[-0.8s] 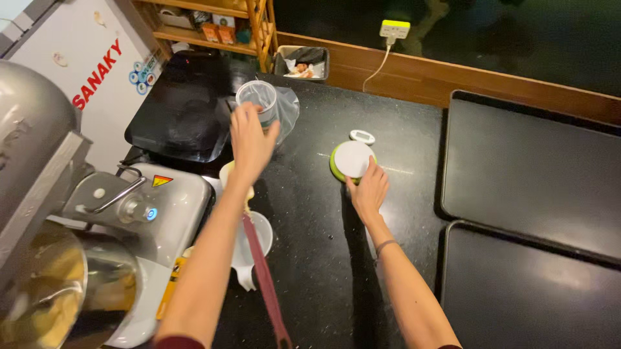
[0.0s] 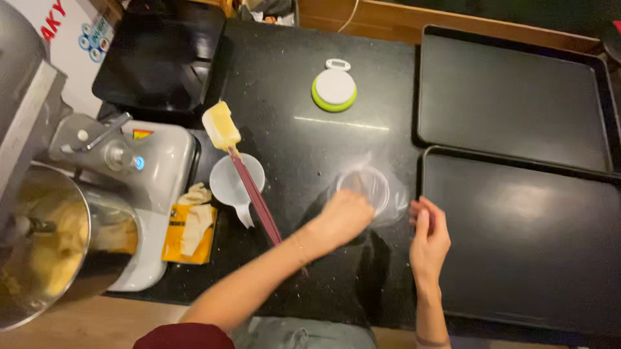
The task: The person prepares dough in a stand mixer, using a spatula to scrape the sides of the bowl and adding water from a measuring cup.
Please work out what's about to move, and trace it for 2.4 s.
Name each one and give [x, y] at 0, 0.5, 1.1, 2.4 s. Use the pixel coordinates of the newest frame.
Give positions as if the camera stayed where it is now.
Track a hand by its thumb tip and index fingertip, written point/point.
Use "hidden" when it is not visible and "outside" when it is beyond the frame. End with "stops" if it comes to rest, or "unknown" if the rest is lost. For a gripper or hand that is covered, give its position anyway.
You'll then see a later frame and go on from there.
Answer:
clear container lined with plastic bag: [365, 192] [352, 207] [366, 219] [366, 219]
spatula with maroon handle: [244, 177] [244, 177] [244, 162] [260, 108]
translucent measuring cup: [236, 181] [236, 181] [242, 172] [256, 116]
left hand: [361, 217]/[357, 216] [360, 246]/[357, 232] [257, 204]/[226, 188] [53, 311]/[50, 296]
right hand: [422, 211]/[419, 200] [366, 199]/[366, 183] [262, 213]/[276, 184] [266, 149]/[288, 130]

